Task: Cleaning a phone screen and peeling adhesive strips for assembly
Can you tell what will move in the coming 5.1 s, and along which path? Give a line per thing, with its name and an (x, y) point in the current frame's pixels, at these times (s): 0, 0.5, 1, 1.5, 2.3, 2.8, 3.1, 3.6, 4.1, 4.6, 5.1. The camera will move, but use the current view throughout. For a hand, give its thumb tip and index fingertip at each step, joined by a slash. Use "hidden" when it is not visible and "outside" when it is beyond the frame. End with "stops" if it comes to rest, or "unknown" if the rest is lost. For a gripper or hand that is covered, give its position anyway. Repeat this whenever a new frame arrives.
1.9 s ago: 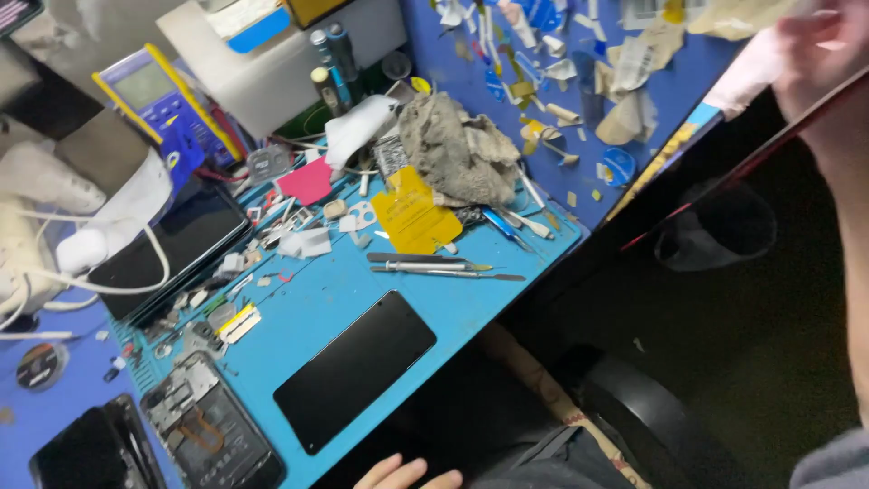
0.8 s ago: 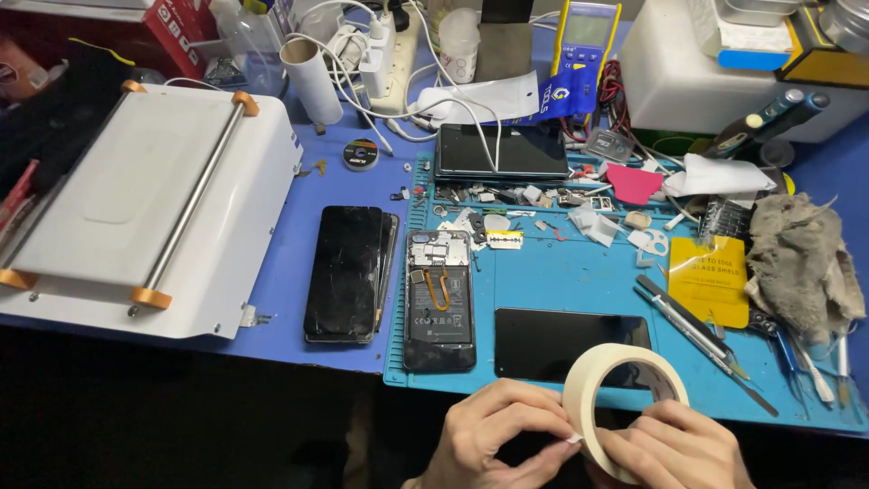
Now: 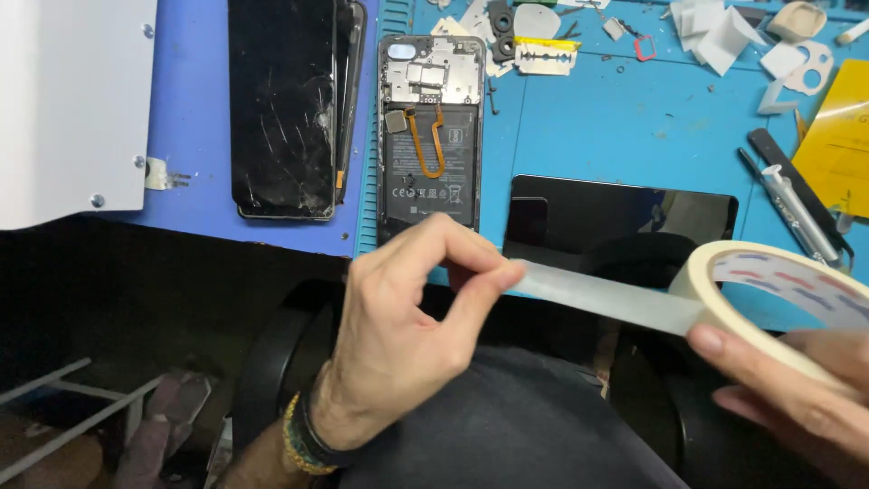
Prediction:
roll of masking tape: (781, 323) (832, 238) (820, 247) (821, 247) (822, 248) (820, 247) (820, 248) (815, 247) (812, 247) (807, 245) (792, 249)
strip of masking tape: (604, 297) (633, 221) (631, 226) (644, 205) (632, 223) (631, 224) stops
left hand: (517, 264)/(493, 281) (506, 196)/(494, 208) (513, 198)/(493, 213) (517, 196)/(501, 206) (518, 192)/(502, 203) (520, 192)/(502, 203) (520, 190)/(501, 205) (520, 188)/(501, 206) (516, 188)/(500, 208) (519, 189)/(500, 209) (484, 207)/(500, 218)
right hand: (748, 407)/(699, 334) (768, 247)/(775, 196) (751, 276)/(730, 215) unknown

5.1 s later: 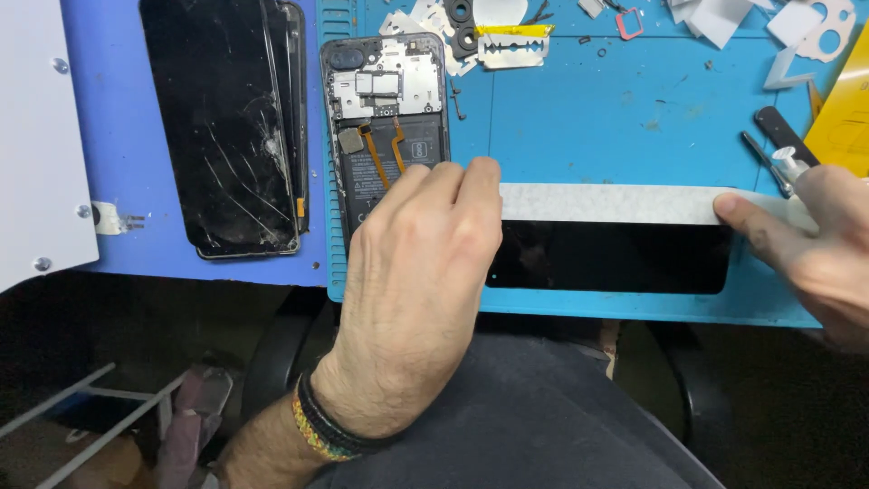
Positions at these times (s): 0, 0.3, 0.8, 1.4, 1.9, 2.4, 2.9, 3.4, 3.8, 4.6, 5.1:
roll of masking tape: (807, 213) (797, 214) (785, 213) (778, 212) (780, 213) (787, 216) (794, 219) (802, 222) (805, 213) hidden hidden
strip of masking tape: (618, 204) (616, 209) (610, 207) (618, 206) (618, 208) (603, 205) (590, 204) (615, 203) (612, 200) (621, 204) (622, 200)
left hand: (454, 213)/(471, 228) (425, 208)/(461, 224) (573, 320)/(538, 207) (679, 402)/(613, 192) (629, 379)/(572, 195) (722, 398)/(693, 199) (712, 404)/(664, 202) (776, 373)/(745, 206) (769, 354)/(737, 205) (751, 359)/(761, 212) (747, 358)/(753, 206)
right hand: (771, 242)/(721, 179) (757, 233)/(719, 180) (737, 230)/(720, 180) (754, 241)/(716, 184) (756, 235)/(711, 181) (749, 232)/(735, 191) (757, 243)/(743, 211) (753, 264)/(755, 163) (762, 205)/(817, 185) (832, 235)/(828, 211) (856, 218)/(827, 198)

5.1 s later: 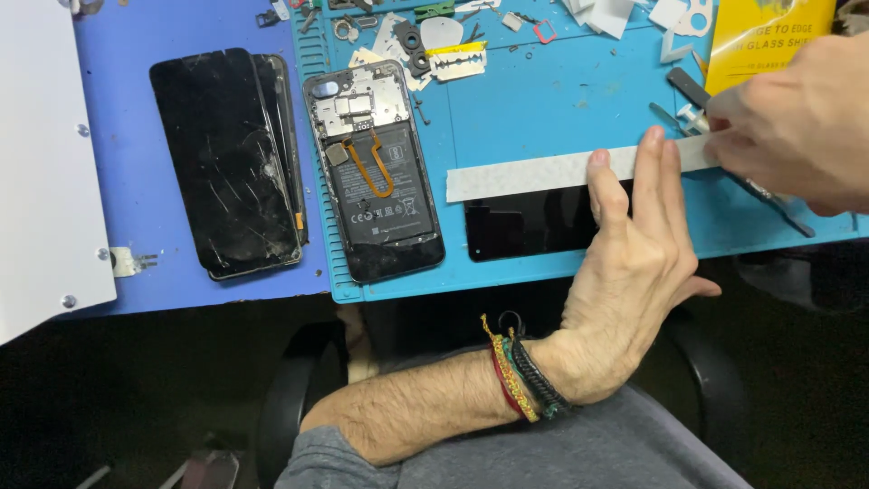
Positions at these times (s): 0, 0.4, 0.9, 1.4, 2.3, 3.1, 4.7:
roll of masking tape: hidden hidden hidden hidden (822, 240) (827, 302) hidden
strip of masking tape: (576, 170) (580, 164) (556, 161) (547, 163) (599, 168) stops
left hand: (714, 283)/(673, 143) (735, 270)/(667, 138) (662, 149)/(702, 135) (668, 140)/(687, 144) (691, 146)/(694, 160) (745, 269)/(735, 214) (463, 214)/(448, 230)
right hand: (771, 155)/(745, 145) (718, 133)/(752, 135) (731, 133)/(780, 148) (741, 137)/(744, 145) (739, 274)/(743, 281) (762, 333)/(754, 267) unknown

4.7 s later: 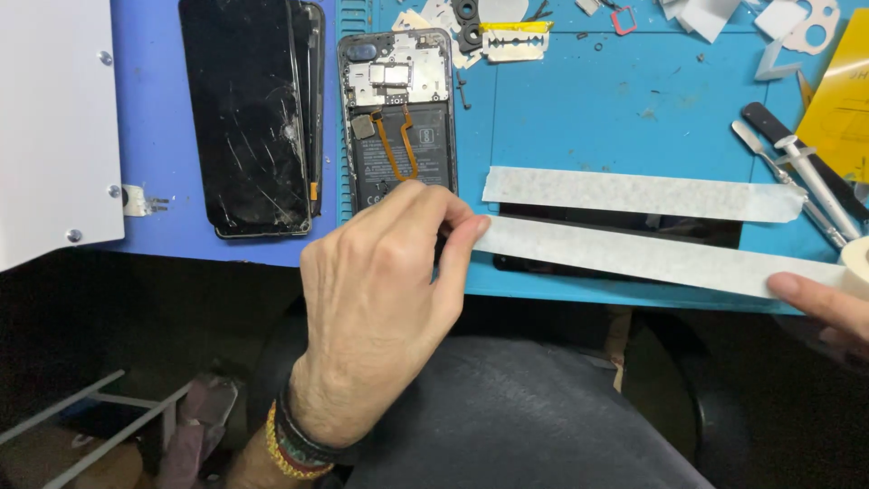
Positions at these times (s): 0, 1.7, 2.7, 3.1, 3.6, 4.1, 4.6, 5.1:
strip of masking tape: (645, 257) (638, 235) stops
left hand: (479, 221)/(459, 236) (490, 201)/(469, 226) (492, 202)/(470, 229) (491, 202)/(468, 228) (493, 202)/(469, 227) (494, 202)/(471, 224) (491, 202)/(471, 224) (489, 192)/(476, 231)

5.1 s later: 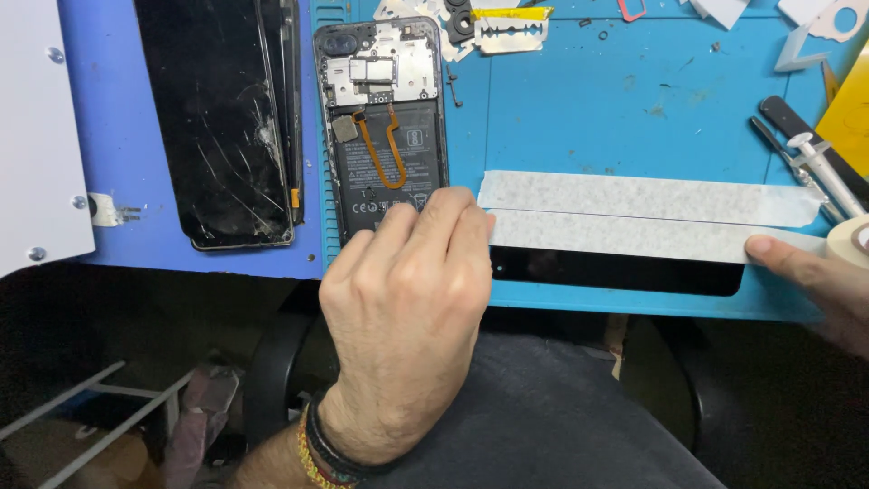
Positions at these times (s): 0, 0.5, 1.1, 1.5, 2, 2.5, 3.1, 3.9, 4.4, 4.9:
roll of masking tape: (851, 246) (852, 240) (832, 226) (804, 226) (793, 227) (793, 239) outside outside outside outside
strip of masking tape: (641, 238) (632, 255) (636, 247) (634, 246) (637, 246) (656, 254) (669, 259) (638, 267) (623, 263) (631, 266)
left hand: (481, 201)/(467, 245) (471, 221)/(441, 261) (554, 354)/(523, 248) (645, 393)/(608, 225) (580, 384)/(538, 233) (647, 399)/(604, 223) (677, 408)/(657, 246) (767, 408)/(802, 250) (747, 391)/(792, 255) (729, 367)/(799, 255)
right hand: (774, 263)/(750, 232) (813, 261)/(741, 241) (783, 267)/(734, 223) (780, 266)/(728, 213) (802, 265)/(735, 197) (793, 274)/(738, 227) (796, 276)/(806, 274) (812, 257)/(865, 286) (832, 245)/(844, 251) (829, 263)/(865, 267)

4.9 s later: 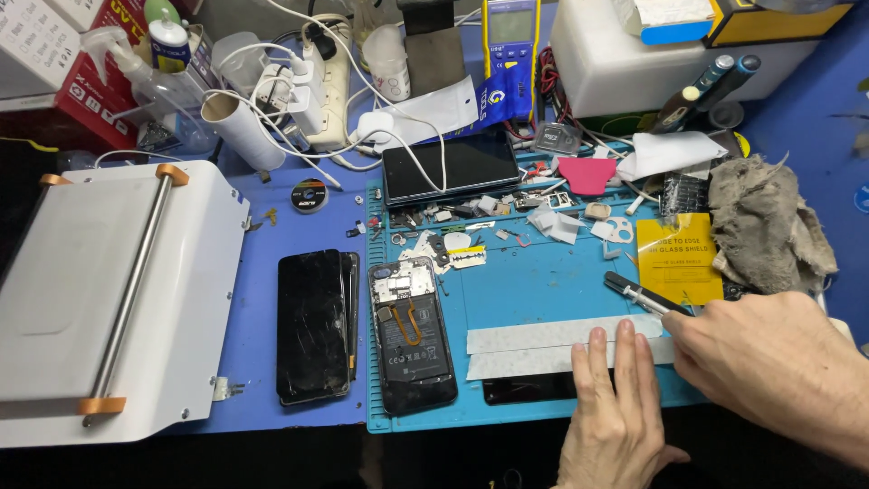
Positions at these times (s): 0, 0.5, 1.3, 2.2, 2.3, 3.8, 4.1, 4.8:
roll of masking tape: (839, 334) hidden hidden (777, 426) (791, 437) hidden (766, 451) (711, 419)
strip of masking tape: (563, 360) (499, 357) (521, 357) (548, 352) stops
left hand: (686, 449)/(643, 336) (610, 350)/(609, 332) (634, 338)/(638, 332) (618, 346)/(643, 344) (616, 341)/(641, 347) (660, 377)/(660, 337) (669, 381)/(667, 334) (645, 414)/(637, 354)
right hand: (685, 348)/(708, 348) (681, 336)/(724, 343) (681, 338)/(709, 347) (721, 443)/(699, 427) (731, 467)/(707, 438) unknown

